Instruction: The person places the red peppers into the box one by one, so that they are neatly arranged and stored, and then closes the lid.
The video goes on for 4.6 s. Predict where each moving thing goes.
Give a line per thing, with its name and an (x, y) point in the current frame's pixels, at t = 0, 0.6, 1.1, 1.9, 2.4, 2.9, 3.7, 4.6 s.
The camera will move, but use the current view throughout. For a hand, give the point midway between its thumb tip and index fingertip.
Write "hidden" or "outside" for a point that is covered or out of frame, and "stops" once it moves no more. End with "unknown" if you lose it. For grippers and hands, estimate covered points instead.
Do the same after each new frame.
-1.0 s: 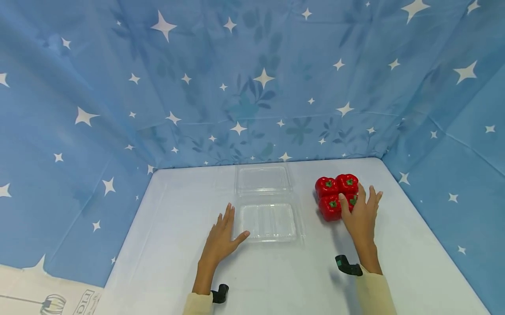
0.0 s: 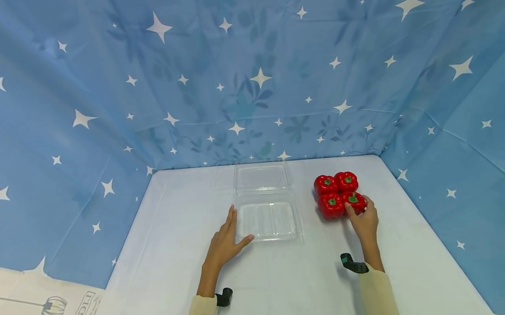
red bell pepper: (353, 203) (355, 203) (358, 204) (367, 205) (370, 196) (355, 191) (305, 192) (268, 205)
right hand: (362, 200) (363, 200) (366, 203) (379, 201) (386, 191) (366, 185) (312, 187) (270, 204)

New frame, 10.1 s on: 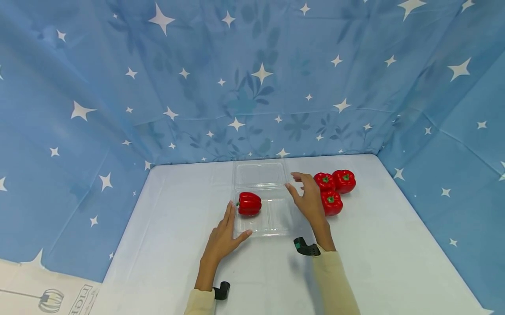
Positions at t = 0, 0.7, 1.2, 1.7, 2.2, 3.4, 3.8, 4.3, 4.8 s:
red bell pepper: (331, 203) (331, 203) (329, 202) (329, 201) (336, 199) (321, 191) (316, 190) (305, 190) (294, 191)
right hand: (293, 181) (339, 190) (334, 198) (334, 200) (341, 197) (326, 190) (322, 189) (311, 190) (300, 191)

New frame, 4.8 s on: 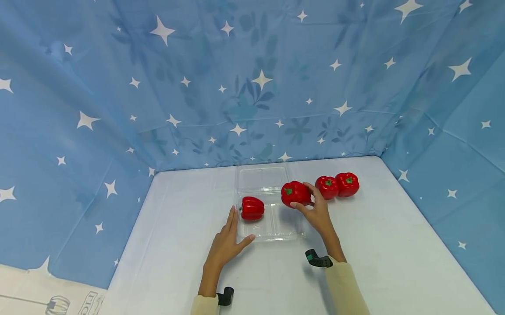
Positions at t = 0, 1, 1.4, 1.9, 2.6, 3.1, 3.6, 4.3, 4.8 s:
red bell pepper: (296, 194) (283, 200) (281, 203) stops
right hand: (302, 194) (287, 200) (284, 201) (283, 202) (285, 204) stops

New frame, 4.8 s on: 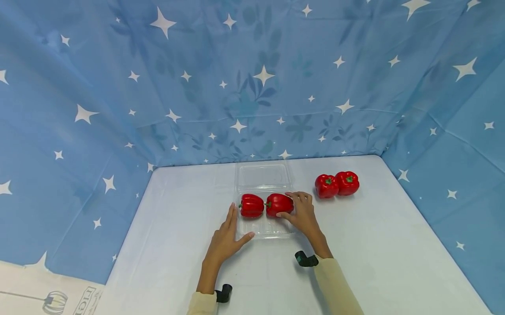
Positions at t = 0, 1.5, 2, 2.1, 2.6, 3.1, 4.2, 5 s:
red bell pepper: (347, 183) (347, 183) (347, 183) (347, 183) (347, 183) (348, 183) (348, 182) (361, 184)
right hand: (286, 205) (297, 197) (338, 187) (346, 187) (360, 187) (358, 184) (359, 181) (375, 184)

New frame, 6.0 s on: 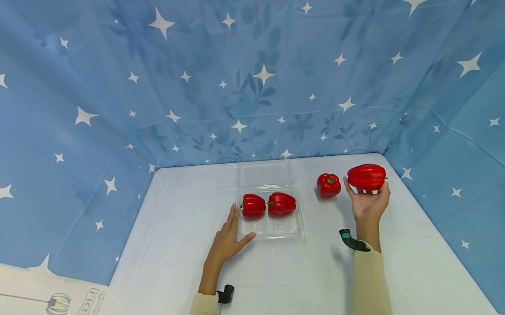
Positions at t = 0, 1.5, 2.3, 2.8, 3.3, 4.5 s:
red bell pepper: (366, 177) (317, 186) (299, 198) (279, 209) (268, 217) (259, 221)
right hand: (385, 175) (324, 184) (304, 195) (284, 209) (271, 217) (263, 220)

